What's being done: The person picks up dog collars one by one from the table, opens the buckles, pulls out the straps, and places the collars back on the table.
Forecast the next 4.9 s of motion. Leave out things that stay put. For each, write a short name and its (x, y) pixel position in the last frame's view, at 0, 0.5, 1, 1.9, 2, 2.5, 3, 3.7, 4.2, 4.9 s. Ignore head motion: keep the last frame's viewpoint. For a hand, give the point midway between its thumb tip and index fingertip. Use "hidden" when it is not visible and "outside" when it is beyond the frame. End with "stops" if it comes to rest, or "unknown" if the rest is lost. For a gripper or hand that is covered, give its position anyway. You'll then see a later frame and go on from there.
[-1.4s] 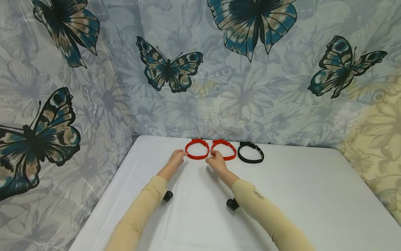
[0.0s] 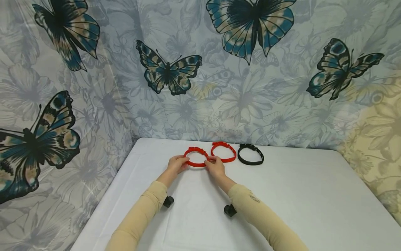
red dog collar: (196, 157) (201, 162) (212, 170) (222, 187) (222, 189) (223, 191) stops
left hand: (192, 157) (196, 165) (208, 178) (215, 194) (215, 195) (215, 196) (215, 196) (220, 188) stops
right hand: (212, 159) (219, 165) (229, 173) (239, 192) (239, 193) (242, 195) (243, 191) (243, 191) (241, 189) (240, 188)

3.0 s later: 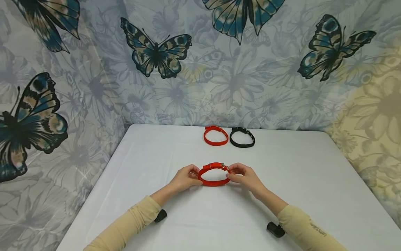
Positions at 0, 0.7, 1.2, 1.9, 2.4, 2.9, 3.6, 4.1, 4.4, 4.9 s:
left hand: (207, 179) (211, 170) (212, 171) (213, 171) (217, 169) (217, 170) (219, 172) stops
right hand: (233, 173) (234, 173) (232, 172) (230, 170) (231, 170) (228, 166) (225, 171) (225, 172) stops

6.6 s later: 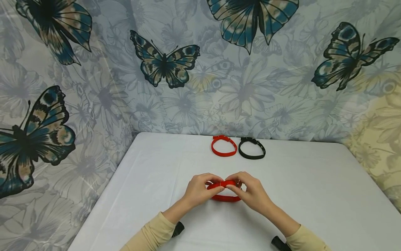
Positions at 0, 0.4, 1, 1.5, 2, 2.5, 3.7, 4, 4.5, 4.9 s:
red dog collar: (225, 191) (225, 191) (220, 198) (217, 198) (217, 198) (218, 201) (219, 202) (221, 203) stops
right hand: (233, 185) (234, 178) (235, 174) (237, 174) (236, 174) (234, 174) (235, 192) stops

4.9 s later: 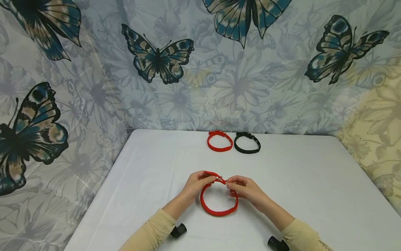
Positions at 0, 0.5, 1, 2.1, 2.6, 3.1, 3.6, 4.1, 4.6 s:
red dog collar: (219, 197) (220, 198) (222, 200) (225, 200) (227, 200) (227, 201) (228, 202) (229, 201) (229, 205)
left hand: (221, 177) (220, 178) (220, 182) (221, 183) (220, 184) (222, 185) (222, 185) (220, 184) (215, 178)

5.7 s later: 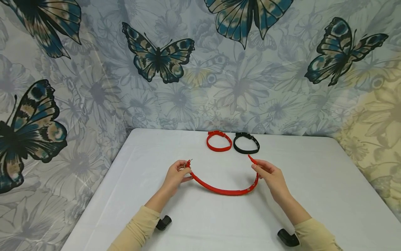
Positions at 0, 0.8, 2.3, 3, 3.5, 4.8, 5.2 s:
red dog collar: (224, 191) (224, 165) (223, 166) (222, 166) (225, 167) stops
left hand: (196, 168) (190, 158) (182, 164) (187, 162) (200, 158) (213, 144) (212, 145)
right hand: (259, 164) (271, 162) (275, 170) (269, 170) (252, 160) (237, 149) (235, 148)

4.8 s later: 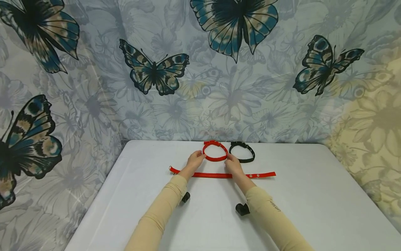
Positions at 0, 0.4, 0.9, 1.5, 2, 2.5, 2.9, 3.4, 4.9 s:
red dog collar: (215, 151) (214, 153) (213, 155) (214, 158) (213, 166) (214, 178) (215, 194) (216, 202) (216, 202)
left hand: (209, 153) (207, 154) (208, 156) (209, 161) (208, 172) (208, 187) (208, 201) (209, 210) (208, 205)
right hand: (232, 158) (230, 156) (231, 156) (232, 163) (231, 172) (231, 187) (233, 200) (235, 209) (235, 209)

